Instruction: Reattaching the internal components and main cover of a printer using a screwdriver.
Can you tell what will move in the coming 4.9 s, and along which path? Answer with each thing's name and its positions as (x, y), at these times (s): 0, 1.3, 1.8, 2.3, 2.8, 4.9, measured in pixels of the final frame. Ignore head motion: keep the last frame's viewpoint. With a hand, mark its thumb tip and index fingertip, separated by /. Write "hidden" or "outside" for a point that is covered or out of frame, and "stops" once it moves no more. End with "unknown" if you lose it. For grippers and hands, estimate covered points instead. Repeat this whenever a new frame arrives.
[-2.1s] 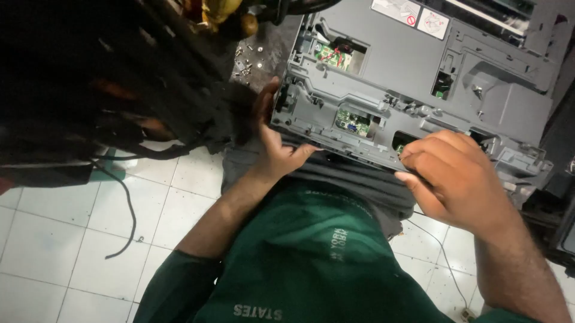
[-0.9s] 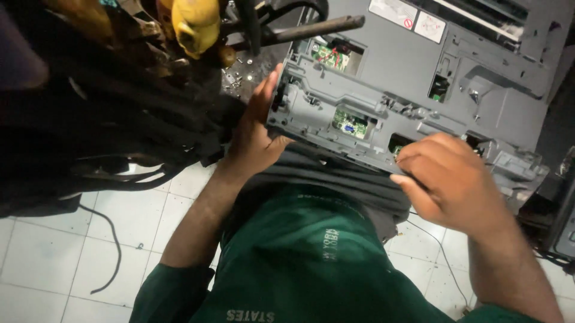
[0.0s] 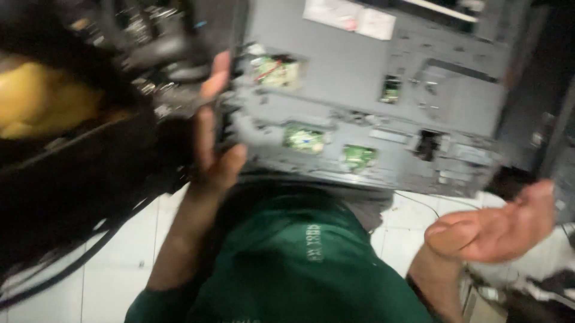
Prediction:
red-handled screwdriver: hidden (494, 129) (489, 142) outside outside outside
left hand: (235, 140)/(222, 72) (273, 149)/(262, 72) (441, 86)/(445, 97) (422, 73)/(459, 94) (422, 94)/(431, 92) (491, 196)/(490, 185)
right hand: (480, 227)/(526, 206) (495, 169)/(506, 172) (481, 170)/(501, 169) outside outside outside

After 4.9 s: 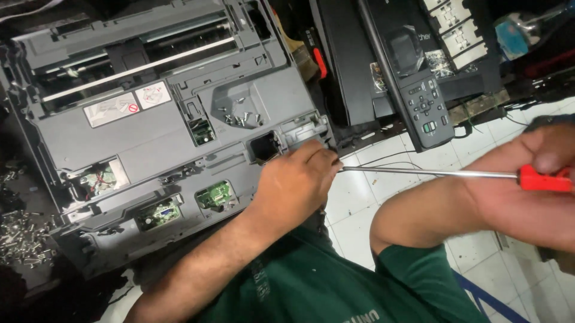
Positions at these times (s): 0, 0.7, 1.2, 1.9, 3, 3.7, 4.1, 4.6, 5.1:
red-handled screwdriver: (526, 177) (498, 155) (493, 155) (477, 108) (457, 116) (459, 132) (458, 124) (460, 136) (459, 121)
left hand: (338, 165)/(331, 157) (345, 166)/(328, 158) (348, 165)/(324, 160) (329, 159)/(325, 159) (336, 166)/(331, 154) (430, 178)/(423, 134) (443, 180)/(427, 121) (447, 177)/(441, 135) (437, 152)/(461, 100)
right hand: outside outside outside/(557, 170) outside/(466, 84) (541, 136)/(486, 77) (440, 101)/(464, 94) (439, 114)/(501, 84) (446, 139)/(530, 47) (494, 133)/(517, 75)

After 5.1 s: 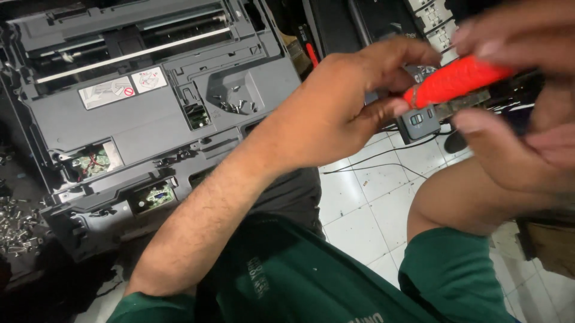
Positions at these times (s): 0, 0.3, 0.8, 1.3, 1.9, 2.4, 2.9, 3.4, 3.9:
red-handled screwdriver: (436, 88) (441, 90) (436, 95) (431, 100) (423, 92) (427, 95) (427, 75) (410, 94) (483, 168)
left hand: (416, 116)/(435, 62) (419, 122)/(413, 109) (417, 132)/(446, 28) (376, 136)/(409, 55) (192, 216)/(187, 193) (244, 198)/(246, 187) (222, 118)/(234, 115) (229, 89)/(236, 87) (227, 87)/(239, 89)
right hand: (468, 101)/(485, 43) (430, 106)/(487, 21) (441, 97)/(467, 24) (441, 85)/(469, 30) (437, 107)/(449, 22) (451, 104)/(444, 49) (447, 46)/(468, 52) (403, 89)/(439, 51) (514, 190)/(481, 176)

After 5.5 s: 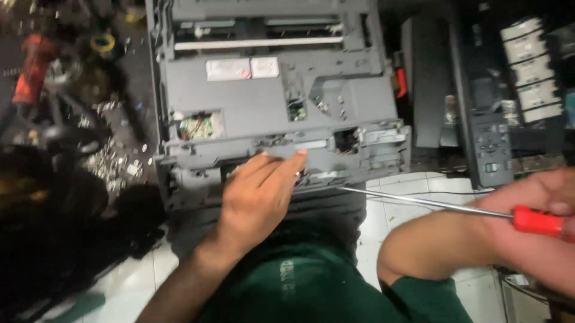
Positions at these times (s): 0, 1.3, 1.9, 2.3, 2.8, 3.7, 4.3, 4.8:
red-handled screwdriver: (517, 217) (435, 187) (422, 197) (396, 216) (411, 200) (409, 209) (367, 193) (344, 190)
small silver screw: (342, 188) (292, 166) (287, 176) (288, 179) (294, 182) (289, 192) (258, 192) (245, 190)
left hand: (297, 162)/(305, 154) (291, 162)/(289, 144) (292, 163)/(294, 160) (292, 166)/(299, 160) (298, 168)/(302, 165) (271, 226)/(277, 216) (281, 187)/(291, 204) (281, 188)/(302, 199)
right hand: outside/(564, 239) (564, 230)/(519, 211) (549, 249)/(495, 223) (480, 263)/(448, 235) (528, 238)/(477, 211) (510, 246)/(476, 219) (423, 191)/(433, 179) (392, 202)/(410, 168)

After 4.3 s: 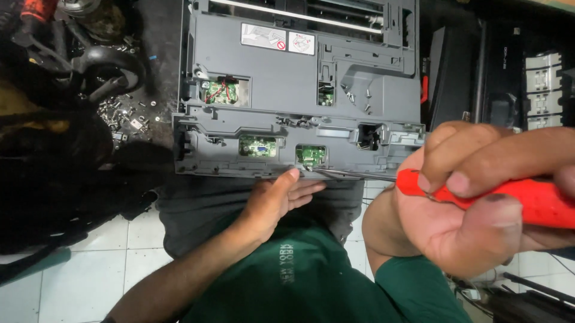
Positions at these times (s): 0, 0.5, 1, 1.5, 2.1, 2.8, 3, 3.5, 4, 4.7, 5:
red-handled screwdriver: (436, 187) (426, 179) (421, 174) (413, 157) (423, 171) (414, 174) (415, 174) (420, 171) (416, 181) (416, 181) (417, 198)
left hand: (296, 170)/(303, 189) (296, 171)/(313, 186) (296, 172)/(316, 184) (297, 173)/(315, 188) (297, 173)/(321, 184) (296, 173)/(304, 190) (297, 172)/(302, 190) (296, 172)/(315, 188) (296, 172)/(318, 189) (296, 172)/(311, 191) (297, 173)/(311, 189)
right hand: (505, 193)/(527, 182) (487, 198)/(524, 165) (481, 193)/(516, 157) (488, 181)/(495, 110) (453, 249)/(462, 100) (436, 219)/(443, 94) (428, 227)/(433, 142) (446, 220)/(436, 152) (443, 233)/(442, 140) (435, 240)/(439, 139) (430, 267)/(430, 151)

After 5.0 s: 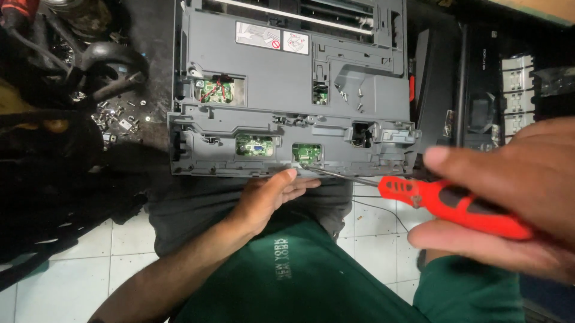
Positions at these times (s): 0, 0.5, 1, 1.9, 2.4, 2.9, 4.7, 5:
red-handled screwdriver: (415, 194) (412, 195) (406, 192) (403, 187) (391, 183) (571, 182) (407, 204) (384, 169)
left hand: (293, 172)/(307, 188) (292, 173)/(305, 192) (293, 173)/(303, 194) (298, 181)/(313, 180) (300, 180)/(311, 175) (290, 204)/(302, 190) (195, 194)/(191, 180) (190, 175)/(183, 141)
right hand: (428, 259)/(426, 148) (431, 253)/(425, 172) (438, 238)/(445, 187) (419, 235)/(426, 184) (403, 218)/(406, 194) outside (509, 201)/(472, 209) (529, 236)/(475, 190)

